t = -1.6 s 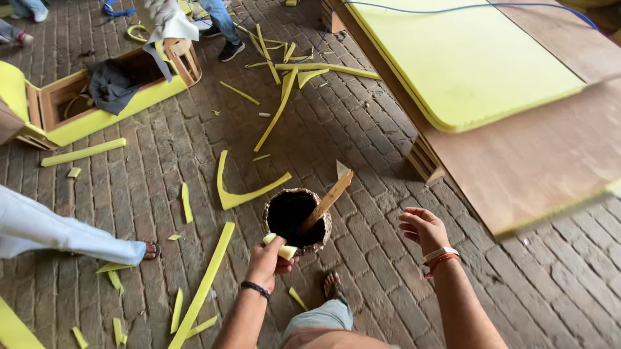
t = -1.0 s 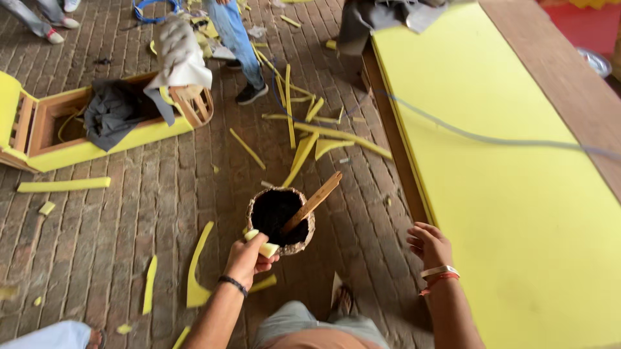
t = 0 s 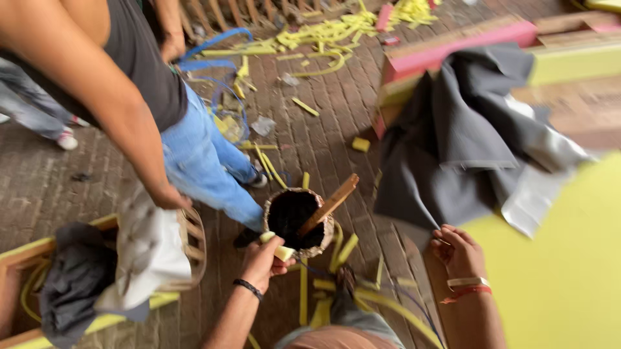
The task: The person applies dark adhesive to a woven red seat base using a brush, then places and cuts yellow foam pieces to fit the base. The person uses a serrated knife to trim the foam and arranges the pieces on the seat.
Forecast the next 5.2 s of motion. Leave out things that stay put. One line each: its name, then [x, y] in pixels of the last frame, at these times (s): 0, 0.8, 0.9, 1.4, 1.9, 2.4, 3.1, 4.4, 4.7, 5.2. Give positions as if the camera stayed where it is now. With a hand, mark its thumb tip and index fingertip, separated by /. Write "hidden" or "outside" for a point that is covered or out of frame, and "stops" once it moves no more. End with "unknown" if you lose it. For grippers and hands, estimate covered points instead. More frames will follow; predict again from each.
crusty pot of dark adhesive with foam grip: [297, 222] [319, 72] [326, 60] outside outside outside outside outside outside outside
wooden glue brush stick: [328, 206] [328, 206] [328, 206] [328, 206] outside outside outside outside outside outside
left hand: [278, 239]/[282, 246] [305, 78]/[307, 87] [311, 65]/[312, 73] outside/[359, 7] outside outside outside outside outside outside
right hand: [448, 231]/[445, 228] [425, 53]/[424, 52] [427, 45]/[427, 43] outside outside outside outside outside outside outside

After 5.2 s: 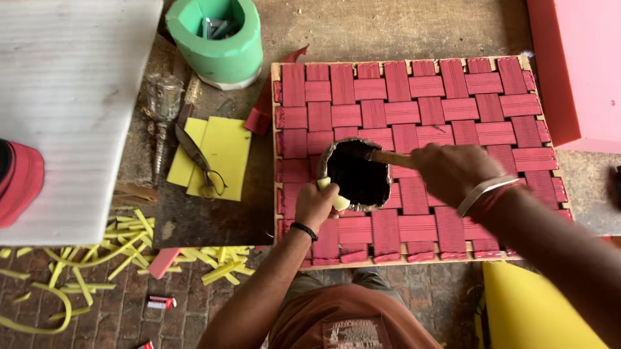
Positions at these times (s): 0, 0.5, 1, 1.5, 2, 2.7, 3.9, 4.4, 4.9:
crusty pot of dark adhesive with foam grip: [355, 175] [368, 165] [331, 160] [295, 169] [304, 173] [293, 184] [318, 166] [350, 164] [328, 164]
wooden glue brush stick: [400, 159] [427, 155] [407, 162] [396, 152] [427, 148] [407, 121] [420, 131] [419, 161] [424, 178]
left hand: [336, 186]/[338, 194] [348, 174]/[349, 180] [313, 176]/[317, 182] [277, 184]/[280, 188] [285, 186]/[287, 194] [278, 200]/[281, 207] [300, 177]/[301, 184] [332, 169]/[329, 177] [309, 176]/[311, 181]
right hand: [432, 168]/[430, 164] [479, 158]/[481, 157] [453, 180]/[450, 184] [408, 190]/[407, 183] [470, 186]/[466, 184] [426, 161]/[426, 153] [436, 162]/[432, 165] [482, 169]/[481, 170] [478, 204]/[468, 197]

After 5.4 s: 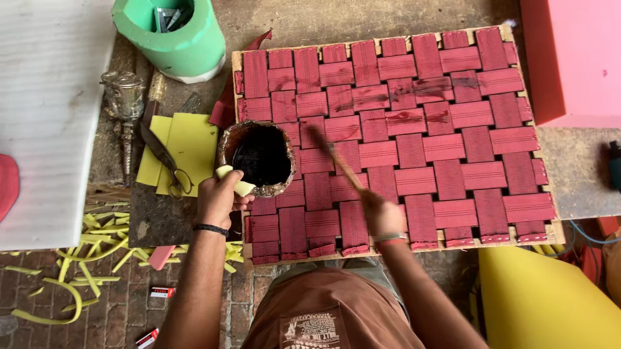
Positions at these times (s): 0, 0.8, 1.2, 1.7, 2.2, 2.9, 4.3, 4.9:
crusty pot of dark adhesive with foam grip: [256, 159] [289, 161] [277, 181] [255, 210] [252, 201] [285, 196] [253, 224] [287, 196]
wooden glue brush stick: [338, 161] [457, 149] [460, 101] [288, 103] [307, 146] [338, 173] [338, 154] [398, 147]
left hand: [238, 173]/[241, 177] [268, 174]/[270, 180] [260, 199]/[262, 203] [241, 233]/[245, 237] [237, 226]/[242, 227] [278, 203]/[269, 215] [237, 249]/[245, 252] [269, 214]/[272, 216]
right hand: [369, 195]/[368, 189] [478, 190]/[482, 185] [467, 139]/[471, 135] [326, 126]/[321, 123] [356, 170]/[358, 170] [373, 164]/[379, 158] [375, 168]/[367, 166] [446, 157]/[438, 152]

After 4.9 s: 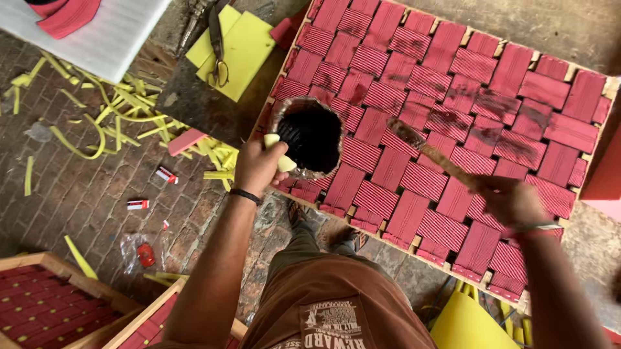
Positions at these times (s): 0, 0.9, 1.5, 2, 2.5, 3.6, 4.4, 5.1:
crusty pot of dark adhesive with foam grip: [306, 138] [334, 123] [294, 154] [317, 155] [339, 154] [386, 145] [351, 161] [384, 161]
wooden glue brush stick: [435, 155] [437, 163] [378, 183] [435, 140] [402, 178] [487, 164] [433, 209] [445, 218]
left hand: [282, 144]/[284, 149] [309, 120]/[311, 124] [271, 166]/[274, 169] [295, 165]/[297, 166] [315, 161]/[316, 165] [359, 143]/[359, 146] [327, 163]/[327, 164] [357, 160]/[355, 158]
right hand: [475, 188]/[471, 180] [477, 195]/[474, 191] [431, 187]/[429, 180] [463, 178]/[460, 172] [450, 193]/[443, 188] [553, 192]/[542, 187] [485, 215]/[483, 212] [490, 242]/[486, 243]

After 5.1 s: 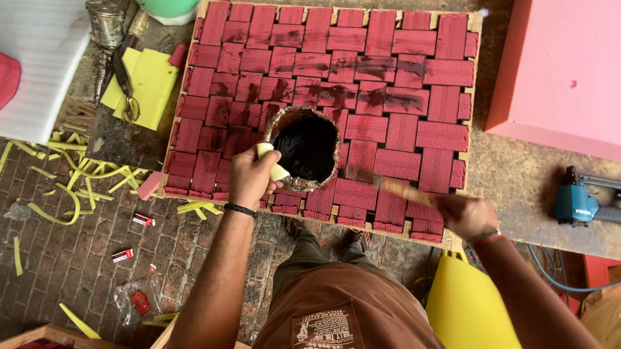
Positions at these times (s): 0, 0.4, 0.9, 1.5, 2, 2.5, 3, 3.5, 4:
crusty pot of dark adhesive with foam grip: [302, 147] [307, 151] [340, 142] [353, 137] [324, 142] [326, 138] [283, 153] [220, 174] [191, 167]
wooden glue brush stick: [394, 187] [395, 119] [466, 141] [462, 159] [424, 174] [426, 218] [359, 98] [332, 65] [339, 111]
left hand: [274, 154]/[276, 152] [281, 154]/[283, 151] [315, 142]/[314, 132] [328, 136]/[328, 129] [298, 143]/[298, 140] [300, 141]/[302, 137] [256, 161]/[255, 157] [195, 183]/[202, 186] [166, 177]/[172, 177]
right hand: [438, 198]/[438, 200] [419, 157]/[421, 161] [540, 160]/[540, 154] [524, 189]/[514, 187] [462, 206]/[465, 208] [463, 241]/[465, 242] [405, 124]/[399, 118] [347, 95]/[349, 96] [366, 130]/[352, 123]

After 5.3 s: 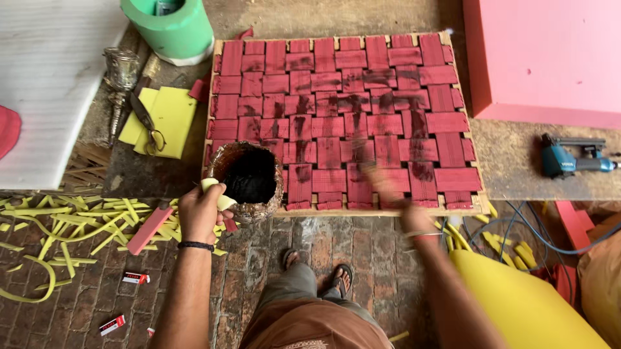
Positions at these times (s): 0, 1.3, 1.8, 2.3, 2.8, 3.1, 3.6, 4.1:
crusty pot of dark adhesive with foam grip: [244, 180] [236, 124] [221, 142] [200, 133] [88, 104] [78, 108] hidden hidden
wooden glue brush stick: [378, 177] [375, 132] [286, 128] [162, 98] outside outside hidden hidden
left hand: [220, 184]/[224, 187] [214, 125]/[217, 130] [199, 147]/[203, 152] [176, 140]/[181, 144] [75, 113]/[84, 117] [59, 110]/[74, 119] [188, 125]/[197, 125] [345, 272]/[352, 277]
right hand: [402, 201]/[400, 204] [398, 181]/[400, 188] [329, 156]/[326, 155] [190, 101]/[184, 94] [235, 156]/[238, 142] [261, 182]/[269, 172] [307, 253]/[326, 250] outside

